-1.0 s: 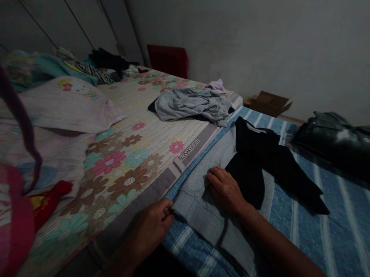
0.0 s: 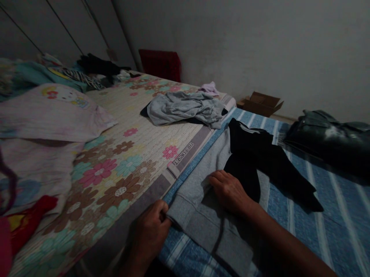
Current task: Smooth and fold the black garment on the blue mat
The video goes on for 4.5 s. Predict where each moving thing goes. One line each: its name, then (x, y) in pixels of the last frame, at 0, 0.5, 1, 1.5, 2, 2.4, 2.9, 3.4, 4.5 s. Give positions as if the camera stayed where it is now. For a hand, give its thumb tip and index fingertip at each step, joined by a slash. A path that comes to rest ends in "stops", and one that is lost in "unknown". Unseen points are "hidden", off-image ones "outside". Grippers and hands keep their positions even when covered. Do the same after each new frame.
left hand: (168, 216)/(165, 219) (168, 217)/(176, 202) (176, 217)/(183, 212) (179, 224)/(184, 222) (194, 198)/(197, 194) (205, 207)/(207, 188) (204, 205)/(207, 188) (204, 175)/(211, 170) (211, 174)/(218, 162)
right hand: (215, 184)/(210, 186) (226, 175)/(216, 174) (229, 167)/(222, 169) (231, 170)/(222, 171) (229, 170)/(220, 172) (241, 163)/(234, 161) (261, 170)/(255, 168) (263, 186)/(255, 186) (241, 151)/(242, 158)

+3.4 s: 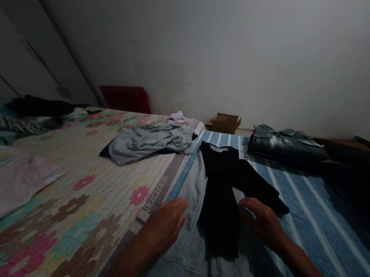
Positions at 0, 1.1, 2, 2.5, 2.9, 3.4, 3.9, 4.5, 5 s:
left hand: (184, 216)/(191, 207) (194, 210)/(198, 193) (199, 191)/(199, 194) (199, 185)/(195, 191) (192, 177)/(197, 178) (199, 179)/(202, 174) (205, 182)/(203, 175) (208, 185)/(205, 174) (206, 186)/(204, 175)
right hand: (243, 209)/(237, 210) (218, 174)/(220, 182) (211, 188)/(206, 187) (200, 192)/(201, 193) (195, 192)/(194, 191) (187, 199)/(182, 188) (177, 248)/(168, 238) outside (195, 259)/(198, 257)

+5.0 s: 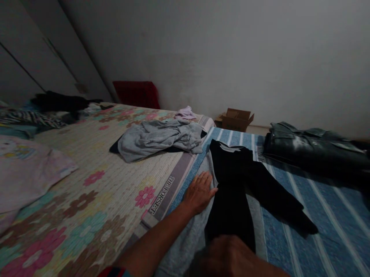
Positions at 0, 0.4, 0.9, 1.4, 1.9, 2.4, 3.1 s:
black and gray sweatshirt: (230, 199) (230, 197) (229, 192) (231, 189) (231, 190) (229, 186) (228, 189)
left hand: (216, 189)/(213, 177) (211, 177)/(212, 180) (212, 163)/(212, 166) (214, 164)/(213, 158) (214, 165)/(213, 158) (215, 165)/(214, 158) (211, 155)/(212, 155)
right hand: outside/(207, 273) (214, 243)/(215, 250) (242, 181)/(237, 182) (268, 183)/(272, 181) (273, 175)/(271, 177) (247, 143)/(250, 143) (225, 153)/(229, 157)

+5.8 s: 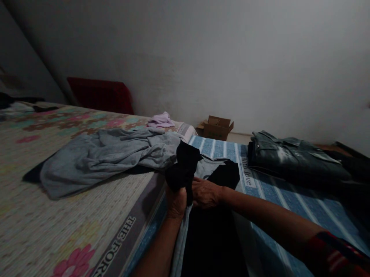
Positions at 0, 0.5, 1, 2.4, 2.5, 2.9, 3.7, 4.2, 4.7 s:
black and gray sweatshirt: (211, 223) (213, 219) (214, 216) (217, 211) (217, 211) (218, 209) stops
left hand: (186, 176)/(186, 179) (190, 182)/(191, 181) (202, 189)/(202, 175) (198, 179)/(197, 175) (199, 175)/(199, 171) (205, 170)/(197, 162) (206, 170)/(197, 161) (205, 168)/(196, 160) (205, 167)/(196, 159)
right hand: (189, 207)/(185, 202) (195, 180)/(193, 177) unknown

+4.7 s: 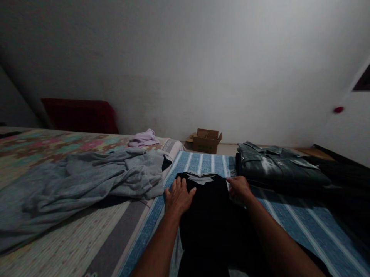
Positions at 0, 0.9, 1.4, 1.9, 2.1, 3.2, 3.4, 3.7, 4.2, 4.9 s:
black and gray sweatshirt: (209, 237) (213, 235) (211, 236) (210, 243) (209, 245) (211, 245) (211, 246) (211, 246) (211, 244) (211, 242)
left hand: (193, 187)/(184, 179) (193, 188)/(184, 179) (194, 188)/(184, 180) (171, 192)/(174, 184) (168, 201)/(170, 197) (162, 211)/(164, 213) (160, 213)/(164, 214) (179, 208)/(180, 195) (181, 208)/(178, 196) (191, 188)/(183, 179)
right hand: (226, 178)/(226, 180) (223, 184)/(228, 186) (224, 184)/(227, 186) (226, 182)/(228, 182) (217, 185)/(217, 186) (177, 178)/(180, 176) (176, 178)/(179, 176) (175, 178)/(178, 176) (199, 181)/(199, 180) (256, 223)/(269, 231)

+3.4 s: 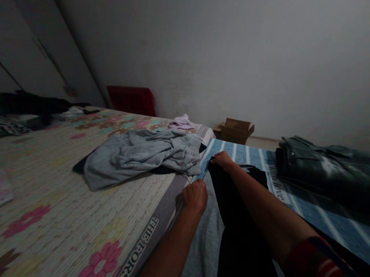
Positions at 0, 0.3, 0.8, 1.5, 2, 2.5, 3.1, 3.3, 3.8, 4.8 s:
black and gray sweatshirt: (243, 226) (243, 226) (244, 224) (244, 223) (243, 222) (244, 221) stops
left hand: (198, 185)/(200, 187) (215, 186)/(216, 175) (216, 186)/(212, 176) (224, 171)/(216, 162) unknown
right hand: (209, 159)/(211, 158) (208, 159)/(210, 158) (234, 165)/(234, 165) (300, 221)/(316, 233) (308, 219)/(318, 231) (331, 238)/(322, 239) (312, 226)/(315, 232) (286, 194)/(289, 199) unknown

